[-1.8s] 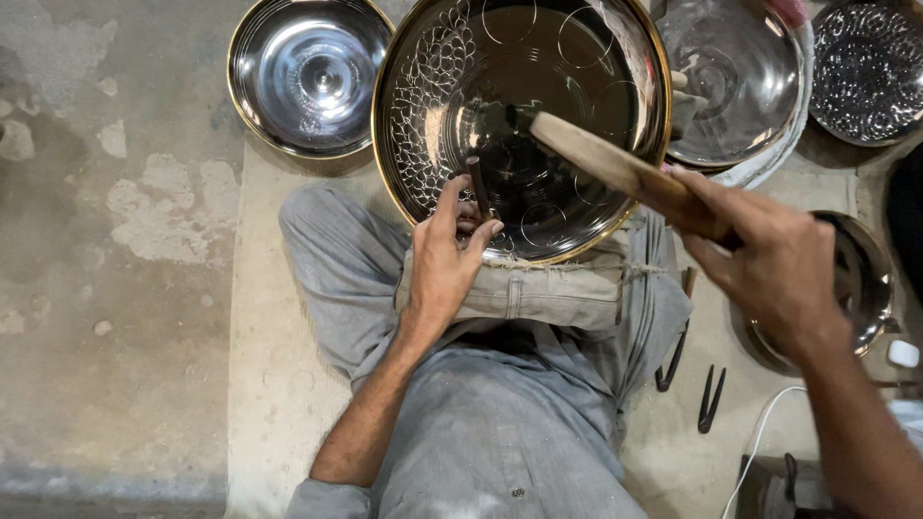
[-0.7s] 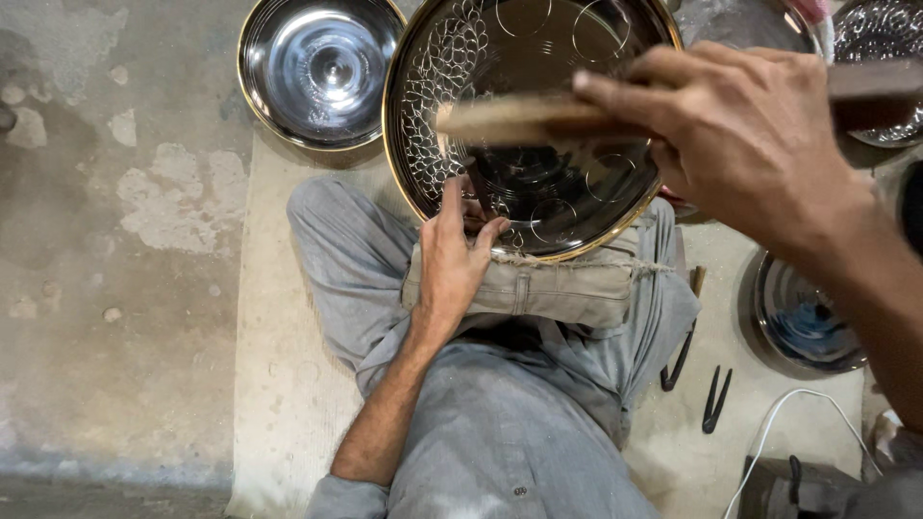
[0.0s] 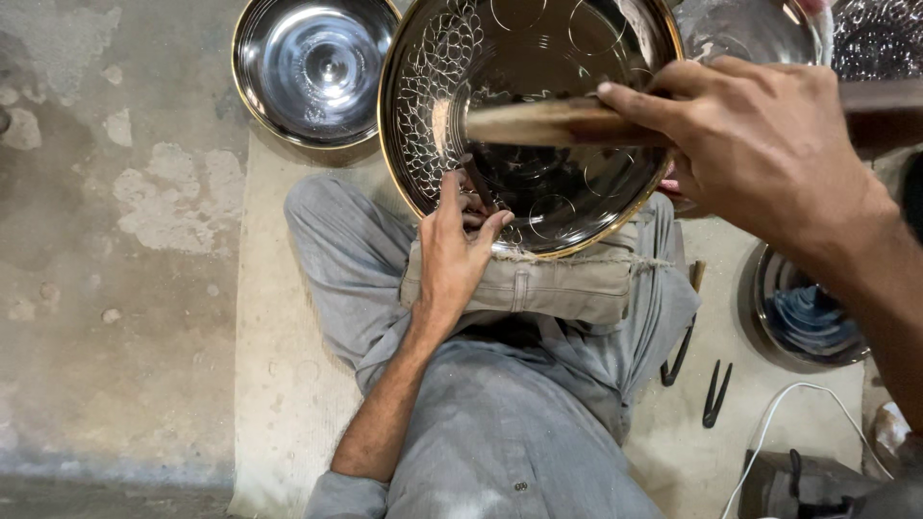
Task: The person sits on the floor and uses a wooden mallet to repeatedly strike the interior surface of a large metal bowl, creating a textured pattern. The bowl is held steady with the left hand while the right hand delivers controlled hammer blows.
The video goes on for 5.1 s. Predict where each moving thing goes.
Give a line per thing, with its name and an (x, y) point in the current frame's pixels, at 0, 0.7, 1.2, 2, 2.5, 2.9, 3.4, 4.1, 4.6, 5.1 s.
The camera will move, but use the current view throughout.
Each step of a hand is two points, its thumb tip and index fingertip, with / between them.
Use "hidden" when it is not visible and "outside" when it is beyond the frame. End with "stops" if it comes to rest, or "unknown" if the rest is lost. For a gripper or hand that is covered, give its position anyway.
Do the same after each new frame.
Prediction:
wooden mallet: (663, 121) (655, 115) (672, 135) (673, 190) (720, 261) (658, 289) (710, 290) (669, 115) (675, 127) (710, 246)
small metal punch: (477, 185) (488, 181) (502, 179) (548, 190) (560, 218) (544, 195) (533, 167) (527, 164) (540, 168) (568, 197)
left hand: (509, 211)/(473, 177) (511, 211)/(484, 165) (511, 209)/(499, 162) (532, 229)/(553, 172) (528, 238)/(572, 197) (528, 219)/(570, 182) (527, 208)/(533, 149) (525, 207)/(524, 149) (531, 206)/(540, 154) (536, 222)/(578, 180)
right hand: (683, 160)/(620, 97) (662, 138)/(603, 87) (680, 176)/(641, 103) (685, 253)/(702, 175) (671, 310)/(706, 258) (659, 334)/(694, 284) (646, 317)/(661, 307) (680, 194)/(710, 116) (689, 214)/(710, 136) (671, 286)/(704, 224)

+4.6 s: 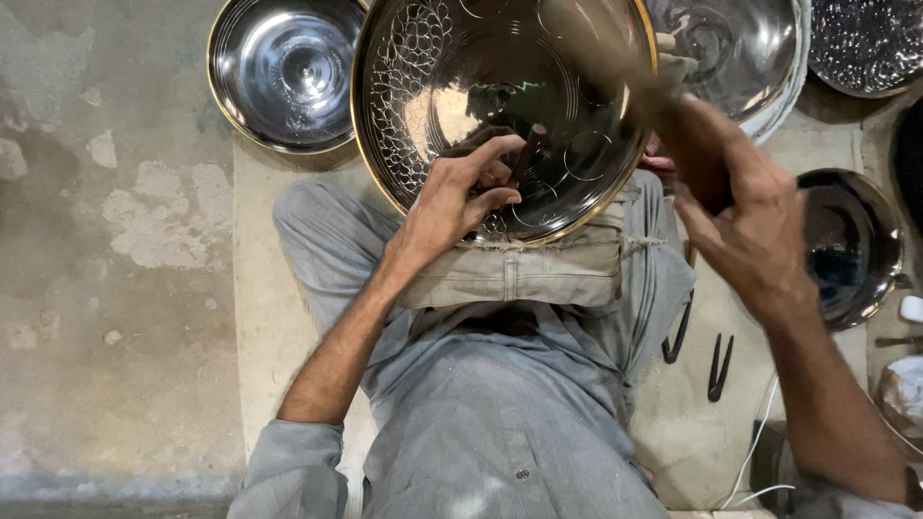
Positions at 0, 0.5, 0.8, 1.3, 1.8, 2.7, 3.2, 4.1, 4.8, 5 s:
wooden mallet: (656, 104) (701, 221) (640, 246) (655, 244) (659, 275) (644, 182) (631, 180) (641, 124) (589, 76) (592, 89)
small metal punch: (525, 156) (555, 183) (554, 204) (559, 190) (556, 208) (531, 169) (519, 166) (493, 154) (493, 144) (502, 142)
left hand: (519, 195)/(524, 141) (525, 210)/(563, 165) (522, 218)/(567, 188) (526, 208)/(567, 172) (524, 216)/(570, 188) (519, 201)/(538, 149) (509, 197)/(524, 150) (506, 185)/(486, 139) (507, 179)/(487, 133) (509, 179)/(495, 128)
right hand: (677, 190)/(691, 110) (666, 264)/(693, 199) (661, 286)/(683, 251) (643, 318)/(677, 268) (635, 319)/(665, 293) (668, 257)/(690, 197) (680, 256)/(683, 183) (696, 150)/(652, 73) (640, 147)/(611, 43) (652, 152)/(626, 54)

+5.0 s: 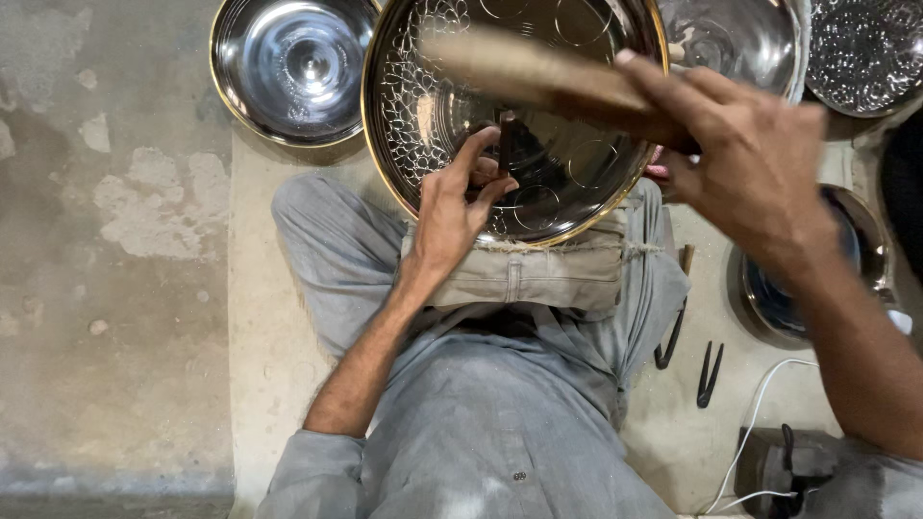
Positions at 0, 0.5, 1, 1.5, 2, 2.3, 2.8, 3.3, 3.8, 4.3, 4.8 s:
wooden mallet: (598, 95) (644, 130) (703, 224) (654, 249) (629, 301) (611, 279) (656, 205) (620, 139) (610, 146) (660, 117) (658, 156)
small metal punch: (506, 144) (535, 156) (556, 179) (561, 193) (560, 217) (558, 205) (534, 161) (519, 158) (524, 155) (509, 130) (551, 160)
left hand: (512, 181)/(499, 129) (522, 191)/(533, 134) (518, 210)/(564, 162) (523, 209)/(571, 182) (516, 191)/(573, 196) (526, 205)/(567, 187) (509, 191)/(533, 143) (506, 189)/(517, 135) (509, 189)/(519, 138) (510, 171)/(511, 114) (521, 189)/(563, 143)
right hand: (654, 161)/(634, 62) (670, 196)/(690, 126) (654, 272)/(675, 236) (620, 320)/(659, 284) (578, 332)/(614, 314) (587, 341)/(620, 319) (651, 282)/(691, 222) (663, 203)/(670, 122) (671, 221)/(650, 135) (656, 208)/(694, 150) (664, 224)/(692, 169)

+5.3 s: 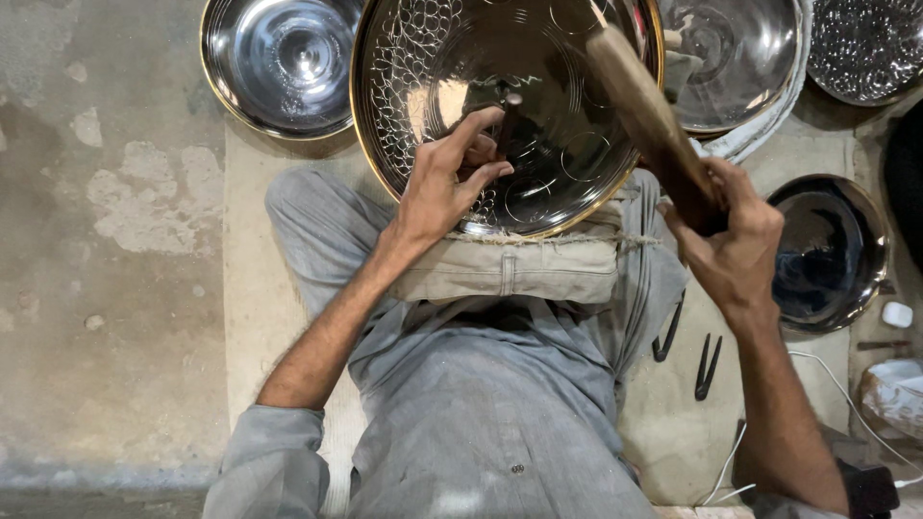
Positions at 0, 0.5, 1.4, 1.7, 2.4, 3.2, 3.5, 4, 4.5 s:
wooden mallet: (660, 137) (642, 124) (642, 152) (623, 173) (620, 134) (619, 89) (621, 87) (572, 34) (559, 37)
small metal punch: (506, 127) (495, 119) (549, 161) (545, 166) (522, 140) (489, 127) (468, 129) stops
left hand: (512, 169)/(506, 109) (501, 163)/(491, 104) (519, 186)/(562, 147) (519, 186)/(562, 155) (510, 169)/(534, 118) (490, 160)/(480, 109) (479, 156)/(459, 105) (488, 160)/(451, 117) (485, 159)/(455, 112)
right hand: (663, 204)/(703, 161) (659, 199)/(685, 138) (659, 228)/(680, 174) (653, 227)/(679, 189) (670, 188)/(676, 130) (679, 121)/(640, 48) (685, 131)/(654, 42) (626, 85)/outside (621, 71)/outside

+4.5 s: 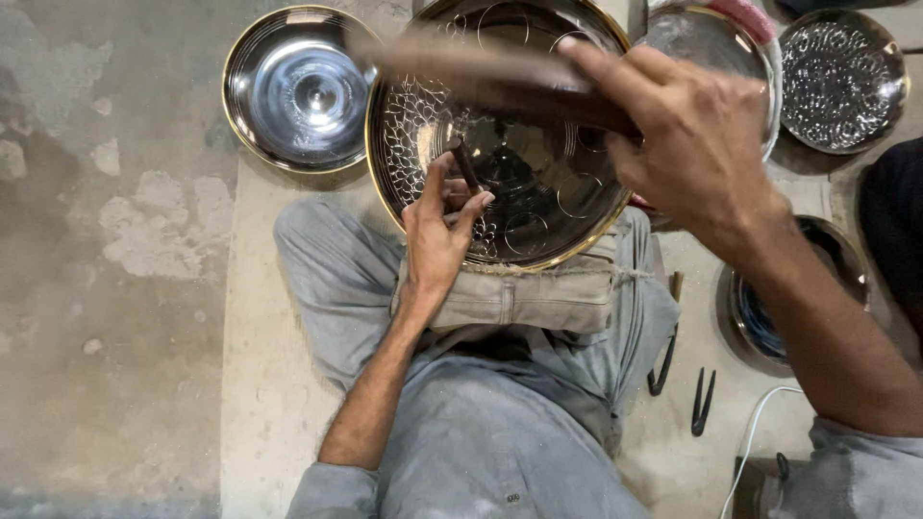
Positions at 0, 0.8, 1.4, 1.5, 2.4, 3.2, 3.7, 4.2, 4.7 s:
wooden mallet: (555, 87) (611, 87) (611, 132) (605, 145) (618, 171) (636, 199) (680, 227) (682, 196) (632, 149)
small metal punch: (466, 169) (503, 166) (512, 173) (512, 174) (517, 181) (543, 187) (550, 192) (529, 170) (482, 169)
left hand: (485, 194)/(457, 150) (503, 201)/(499, 150) (501, 205)/(509, 156) (502, 205)/(510, 154) (505, 210)/(523, 158) (522, 211)/(562, 175) (517, 213)/(554, 174) (511, 201)/(526, 151) (496, 191)/(472, 140)
right hand: (612, 117)/(572, 47) (637, 169)/(630, 98) (654, 197)/(644, 136) (657, 189)/(649, 130) (652, 211)/(652, 176) (654, 256)/(668, 216) (655, 251)/(664, 219) (671, 227)/(674, 187) (679, 207)/(670, 142)

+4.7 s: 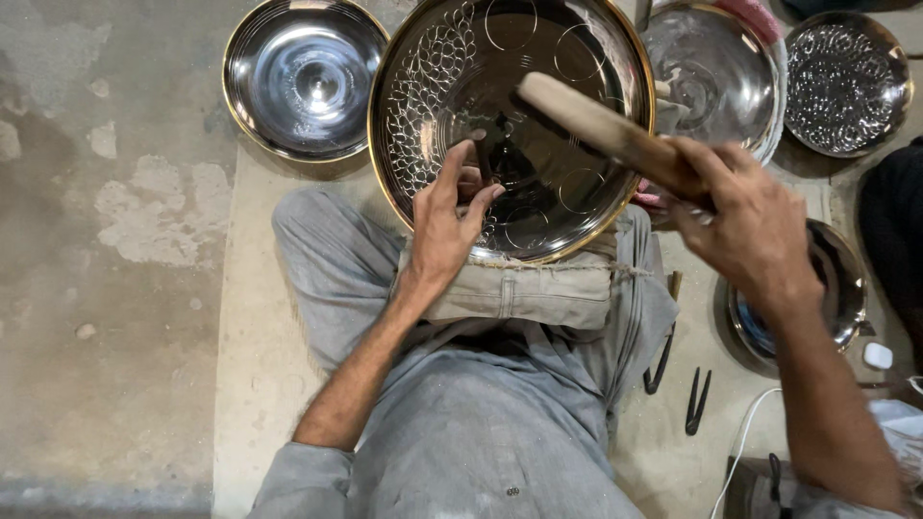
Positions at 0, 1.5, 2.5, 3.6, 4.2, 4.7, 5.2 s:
wooden mallet: (635, 147) (598, 83) (691, 183) (635, 152) (626, 137) (638, 159) (625, 192)
small metal punch: (483, 163) (494, 158) (550, 188) (484, 149) (489, 156) (526, 166) (527, 177)
left hand: (497, 186)/(474, 133) (505, 187)/(492, 138) (523, 215)/(556, 171) (499, 182)/(480, 128) (498, 184)/(486, 131) (507, 198)/(530, 146) (506, 203)/(541, 156)
right hand: (680, 207)/(673, 141) (643, 148)/(625, 75) (662, 242)/(680, 182) (660, 201)/(679, 145) (668, 162)/(644, 97) (672, 213)/(670, 144) (663, 225)/(677, 173)

